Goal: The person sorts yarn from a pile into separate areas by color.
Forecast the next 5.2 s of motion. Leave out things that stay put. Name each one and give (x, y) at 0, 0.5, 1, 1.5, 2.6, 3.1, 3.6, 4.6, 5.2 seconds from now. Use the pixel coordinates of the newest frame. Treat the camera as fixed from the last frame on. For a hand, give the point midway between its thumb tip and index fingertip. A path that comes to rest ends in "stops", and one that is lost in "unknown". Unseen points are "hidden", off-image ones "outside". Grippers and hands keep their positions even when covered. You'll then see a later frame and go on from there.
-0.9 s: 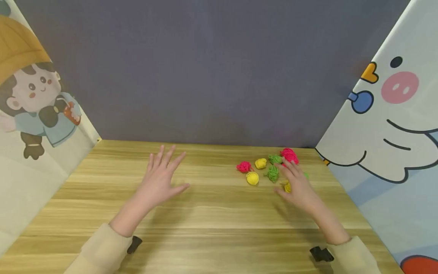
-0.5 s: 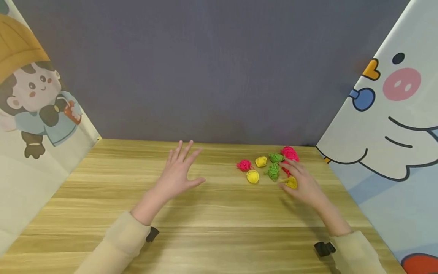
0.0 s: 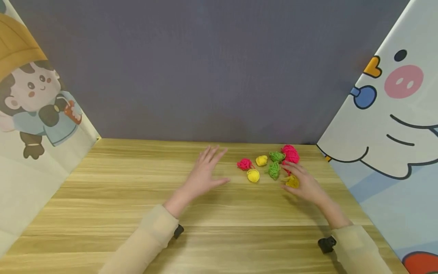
small yellow yarn ball: (253, 176) (253, 176) (253, 176) (253, 175) (252, 179) (246, 177) (233, 169) (192, 152) (179, 148)
left hand: (229, 165) (248, 172) (256, 174) (261, 175) (258, 181) (251, 179) (237, 172) (195, 153) (181, 148)
right hand: (286, 177) (292, 180) (294, 182) (295, 185) stops

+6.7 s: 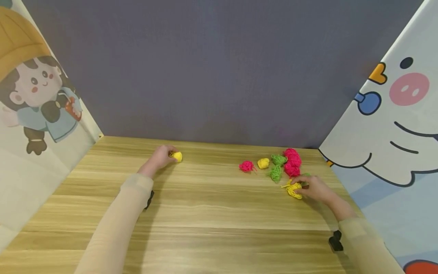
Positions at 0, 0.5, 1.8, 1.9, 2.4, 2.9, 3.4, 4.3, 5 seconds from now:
loose yellow yarn bundle: (294, 190) (294, 189) (292, 187) (292, 186) (292, 182) (284, 179) (274, 175) (250, 164) (235, 155)
right hand: (297, 190) (297, 189) (295, 189) (295, 188) (293, 185) (287, 181) (276, 176) (253, 168) (239, 158)

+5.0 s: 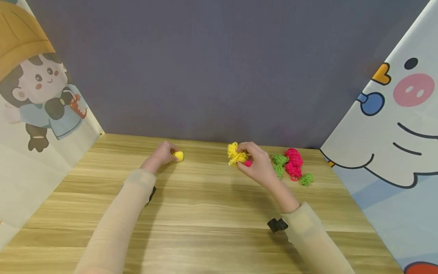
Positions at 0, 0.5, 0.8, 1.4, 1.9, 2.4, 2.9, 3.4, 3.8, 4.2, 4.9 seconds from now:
loose yellow yarn bundle: (236, 155) (225, 146) (219, 144) (207, 144) (199, 148) (197, 152) (195, 155) (191, 156) stops
right hand: (240, 157) (228, 149) (221, 147) (208, 146) (201, 149) (197, 153) (195, 155) (193, 156) (194, 155) (198, 153) (206, 151)

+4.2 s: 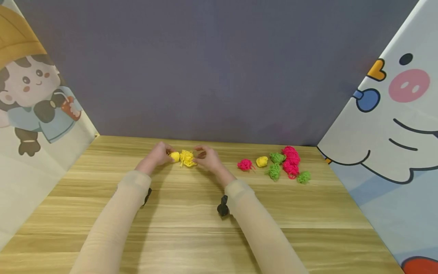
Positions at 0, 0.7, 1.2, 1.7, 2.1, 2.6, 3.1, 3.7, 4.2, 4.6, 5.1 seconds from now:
right hand: (195, 154) (202, 152) (209, 152) (224, 149) (237, 151) (256, 152) (266, 151) (270, 153) (267, 155) (265, 157) (264, 159)

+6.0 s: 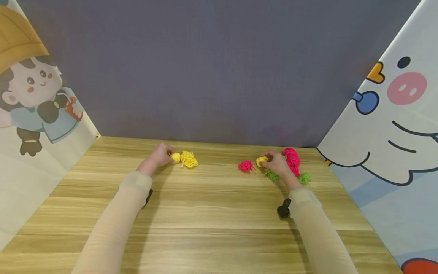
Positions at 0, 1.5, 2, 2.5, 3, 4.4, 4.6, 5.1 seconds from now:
small yellow yarn ball: (261, 161) (251, 152) (242, 151) (229, 151) (214, 155) (189, 164) (188, 165) (183, 167)
right hand: (263, 160) (251, 152) (243, 151) (229, 151) (215, 155) (189, 164) (187, 165) (184, 167)

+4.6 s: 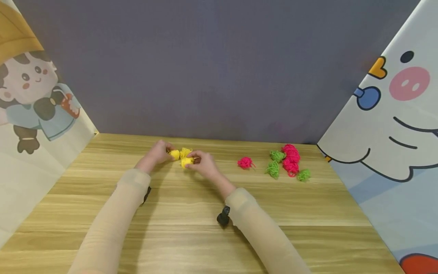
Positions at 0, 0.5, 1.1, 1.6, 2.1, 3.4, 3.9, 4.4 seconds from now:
left hand: (175, 155) (175, 155) (175, 155) (176, 154) (175, 152) (182, 161) (185, 166) (185, 165)
right hand: (187, 162) (183, 165) (182, 165) (185, 164) (194, 158) (239, 155) (250, 158) (251, 160)

